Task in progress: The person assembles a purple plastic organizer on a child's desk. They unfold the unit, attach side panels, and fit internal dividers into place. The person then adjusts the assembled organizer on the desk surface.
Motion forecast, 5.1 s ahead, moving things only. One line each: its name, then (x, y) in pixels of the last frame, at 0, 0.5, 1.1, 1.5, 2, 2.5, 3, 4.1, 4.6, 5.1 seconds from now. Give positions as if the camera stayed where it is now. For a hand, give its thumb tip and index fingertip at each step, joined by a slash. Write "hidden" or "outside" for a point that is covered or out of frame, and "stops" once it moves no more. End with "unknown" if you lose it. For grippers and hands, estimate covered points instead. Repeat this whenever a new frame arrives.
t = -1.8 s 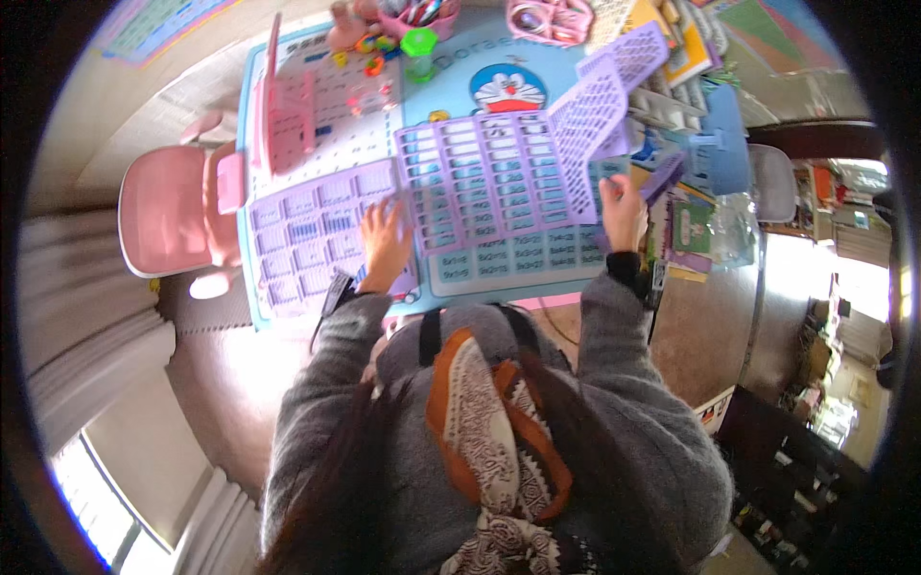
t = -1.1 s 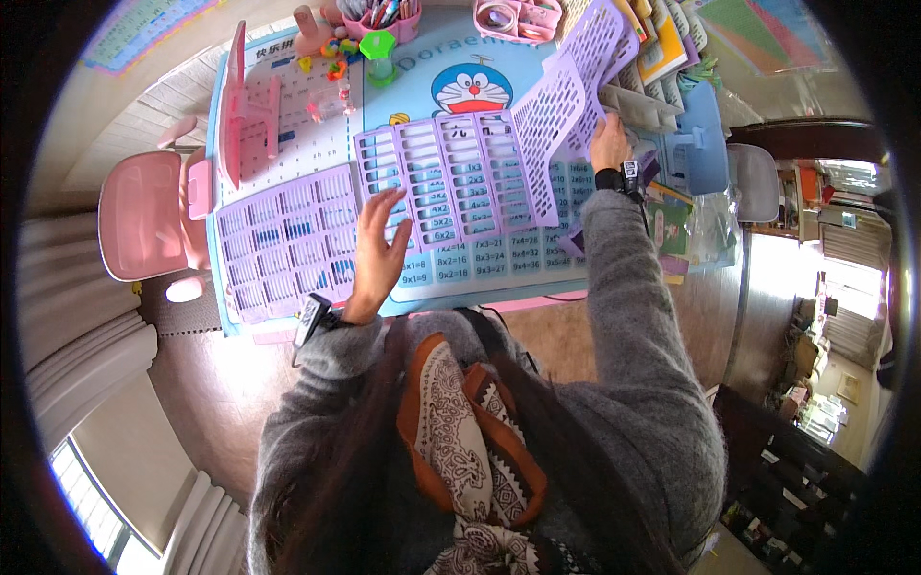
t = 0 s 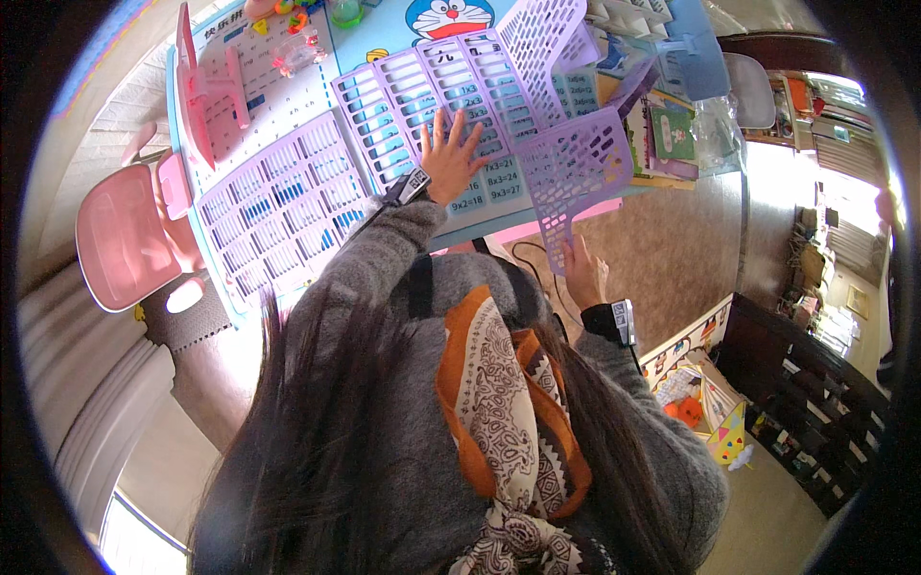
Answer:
purple perforated divider: (573, 170) (559, 166) (535, 117) (535, 88) (470, 41) (492, 29) stops
purple perforated divider: hidden hidden hidden outside outside outside outside (526, 173) (484, 124) (426, 44)
left hand: (488, 160)/(481, 126) (485, 160)/(479, 129) (485, 162)/(478, 131) (484, 165)/(478, 132) (479, 160)/(474, 130) (478, 158)/(475, 124) (412, 188)/(397, 161) (454, 169)/(439, 127) stops
right hand: (566, 245)/(571, 247) (551, 245)/(557, 241) (535, 200)/(542, 198) (532, 178)/(538, 173) (493, 107)/(500, 106) (601, 47)/(612, 45) (569, 29)/(578, 25) (527, 240)/(534, 224) (496, 189)/(506, 180) (449, 109)/(455, 98)

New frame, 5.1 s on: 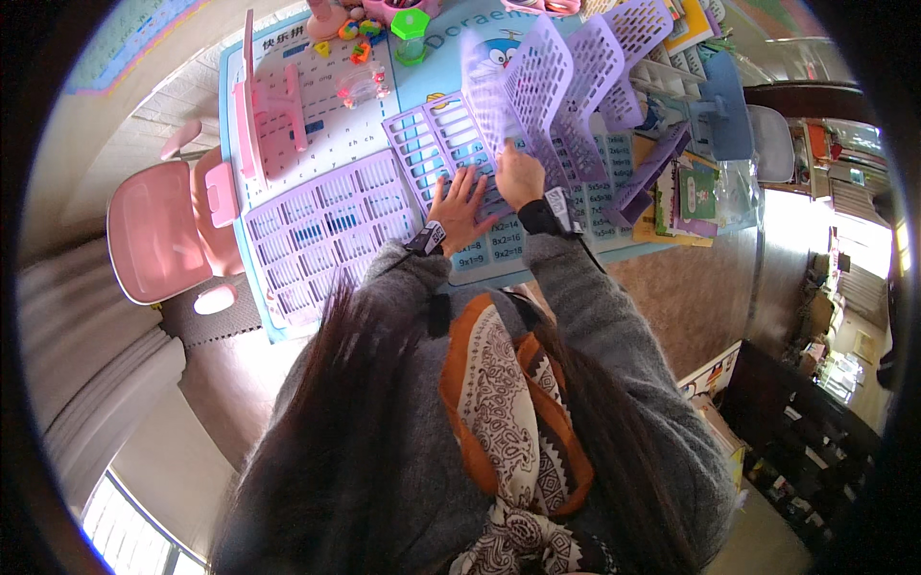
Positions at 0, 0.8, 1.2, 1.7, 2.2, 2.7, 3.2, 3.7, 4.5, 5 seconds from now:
purple slotted base panel: (482, 151) (497, 147) (498, 144) (500, 151) (500, 142) (500, 143) (493, 142) (492, 136) (494, 143) (500, 143)
purple perforated divider: (486, 98) (515, 96) stops
purple perforated divider: (638, 36) (609, 34) (614, 33) (750, 146) (552, 241) (532, 238) (522, 230) (520, 240) (443, 111) (463, 100)
left hand: (499, 218)/(484, 176) (494, 212)/(491, 176) (482, 208)/(476, 175) (452, 218)/(442, 176) (463, 223)/(449, 176) (485, 205)/(464, 164) (482, 203)/(466, 165) (477, 208)/(463, 175) (480, 207)/(469, 173) (477, 206)/(461, 173)
right hand: (498, 159)/(504, 149) (593, 91)/(615, 79) (610, 87)/(614, 82) (703, 174)/(717, 156) (538, 287)/(549, 273) (536, 292)/(545, 284) (529, 282)/(540, 266) (514, 289)/(518, 279) (458, 145)/(467, 149) (484, 182)/(494, 178)

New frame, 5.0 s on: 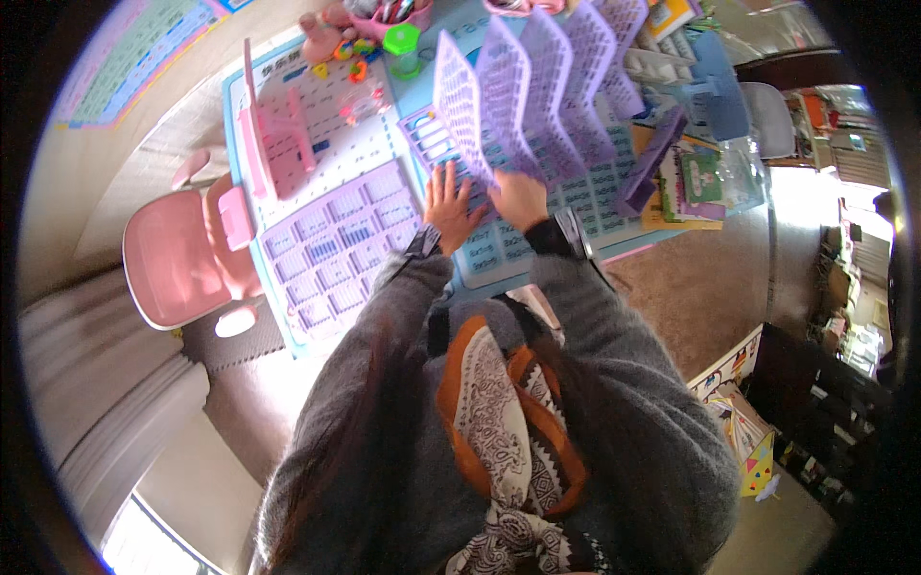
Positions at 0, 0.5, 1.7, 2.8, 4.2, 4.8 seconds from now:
purple perforated divider: (622, 36) (611, 31) (518, 245) (465, 184) (409, 132) (413, 156)
left hand: (485, 210)/(467, 180) (509, 211)/(472, 170) (467, 192)/(442, 150) (406, 123)/(410, 114) (308, 285)/(285, 284) (308, 271)/(283, 269)
right hand: (489, 186)/(499, 181) (611, 78)/(623, 74) (522, 273)/(526, 264) (484, 221)/(499, 235) (466, 202)/(472, 195) (525, 223)/(533, 203)

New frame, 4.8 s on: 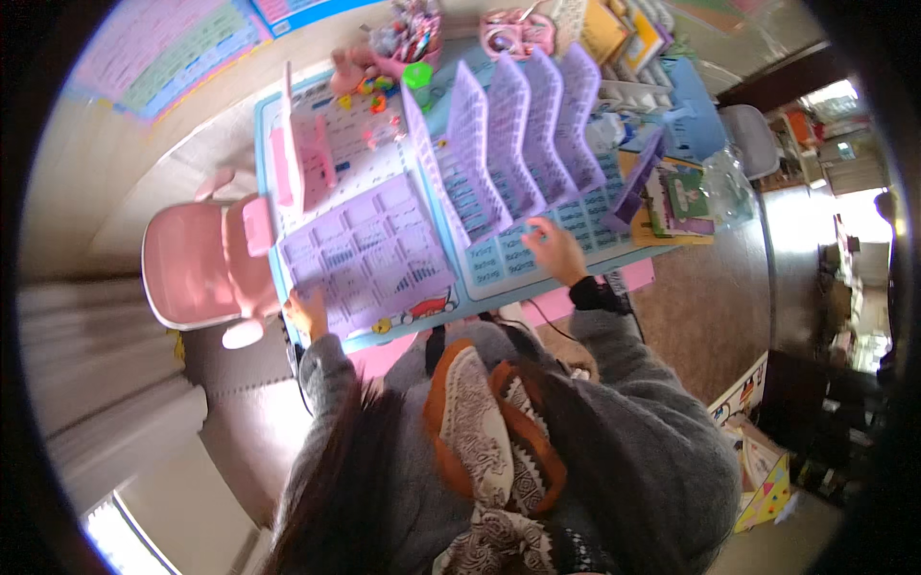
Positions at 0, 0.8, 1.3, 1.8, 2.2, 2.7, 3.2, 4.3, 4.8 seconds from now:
purple slotted base panel: (514, 170) (514, 170) (514, 170) (514, 170) (500, 183) (479, 228) (539, 159) stops
purple rectangular grid panel: (367, 256) (348, 293) (375, 252) (620, 102) (693, 113) (676, 110) (680, 113) (356, 312) (363, 267)
purple perforated divider: (577, 108) (577, 108) (577, 108) (577, 108) (566, 120) (547, 257) (616, 134) stops
purple perforated divider: (541, 115) (541, 115) (541, 115) (541, 115) (535, 125) (534, 216) (572, 188) stops
purple perforated divider: (507, 122) (507, 122) (507, 122) (507, 122) (494, 135) (490, 187) (554, 116) stops
purple perforated divider: (469, 137) (469, 137) (469, 137) (469, 137) (452, 146) (457, 157) (516, 116) stops
purple perforated divider: (429, 158) (429, 158) (429, 158) (429, 158) (401, 162) (415, 128) (458, 84) stops
left hand: (319, 289)/(294, 286) (281, 352)/(272, 336) (283, 324)/(274, 302) (452, 201)/(420, 190) (414, 235)/(411, 216) (365, 195)/(373, 183) (410, 123)/(407, 99) (324, 384)/(322, 377) (307, 301)/(285, 302)
right hand: (524, 237)/(530, 221) (442, 273)/(443, 250) (491, 253)/(483, 245) (739, 132)/(728, 123) (761, 176)/(751, 167) (743, 169)/(732, 160) (735, 178)/(725, 169) (605, 152)/(603, 152) (615, 185)/(638, 180)

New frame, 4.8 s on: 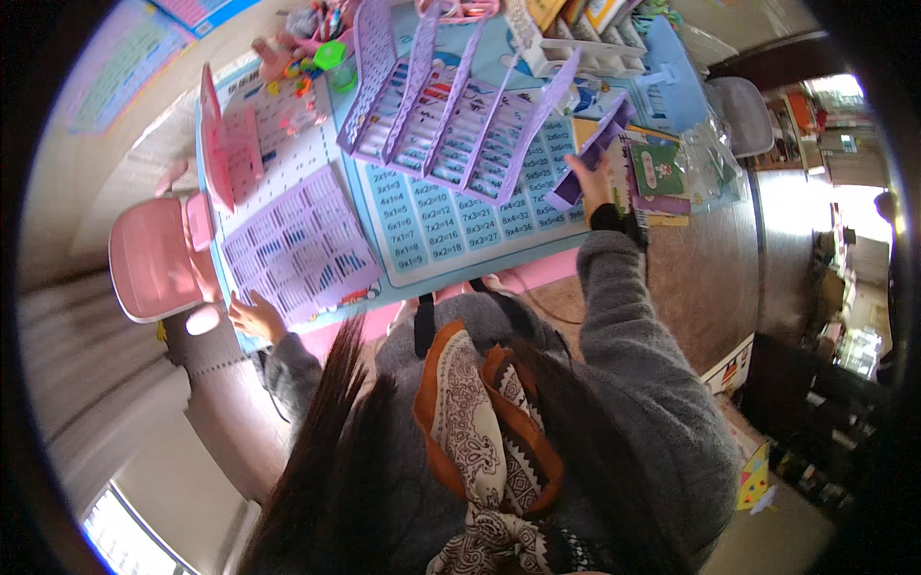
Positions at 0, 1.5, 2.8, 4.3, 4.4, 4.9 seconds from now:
purple rectangular grid panel: (299, 252) (284, 233) stops
long purple front piece with compartments: (591, 154) (444, 225) (511, 218) (515, 229) stops
left hand: (250, 289)/(231, 291) (356, 228)/(359, 191) (402, 209)/(405, 202) (390, 228)/(395, 223) (386, 229)/(391, 226) (389, 219)/(400, 221)
right hand: (569, 156)/(602, 151) (541, 247)/(569, 207) (610, 192)/(591, 194) stops

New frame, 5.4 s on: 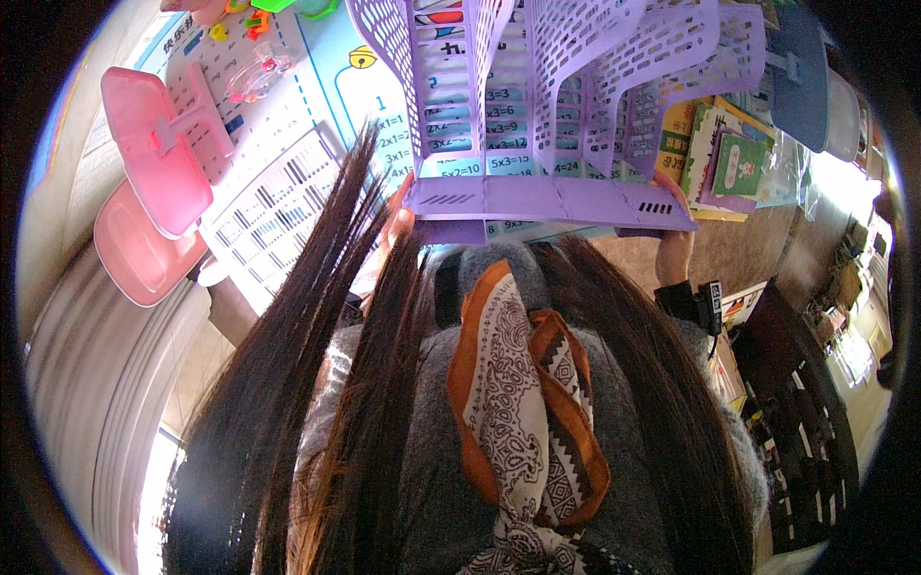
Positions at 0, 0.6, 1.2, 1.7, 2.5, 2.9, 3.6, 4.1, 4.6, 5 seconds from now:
purple perforated divider: (708, 72) (708, 72) (708, 72) (708, 72) (708, 72) (708, 72) (708, 72) (708, 72) (708, 72) (678, 74)
purple perforated divider: (651, 60) (651, 60) (651, 60) (651, 60) (651, 60) (594, 40) (592, 50) stops
purple perforated divider: (389, 43) (389, 43) (389, 43) (389, 43) (363, 16) (345, 11) stops
long purple front piece with compartments: (547, 203) (546, 202) (545, 200) (546, 200) (522, 193) (531, 186) (531, 190) (530, 189) (531, 189) (544, 195)
left hand: (395, 212)/(408, 173) (391, 188)/(410, 176) (366, 219)/(383, 185) (363, 262)/(376, 226) (385, 173)/(392, 130) (568, 153)/(578, 156) (571, 157)/(569, 161) (570, 157)/(572, 162) (565, 160)/(573, 167) (619, 163)/(638, 163)
right hand: (675, 200)/(659, 178) (671, 195)/(655, 174) (660, 191)/(651, 170) (663, 193)/(652, 171) (635, 196)/(637, 168) (622, 194)/(634, 159) (624, 200)/(630, 165) (629, 199)/(633, 166) (636, 192)/(632, 166) (636, 193)/(636, 170)

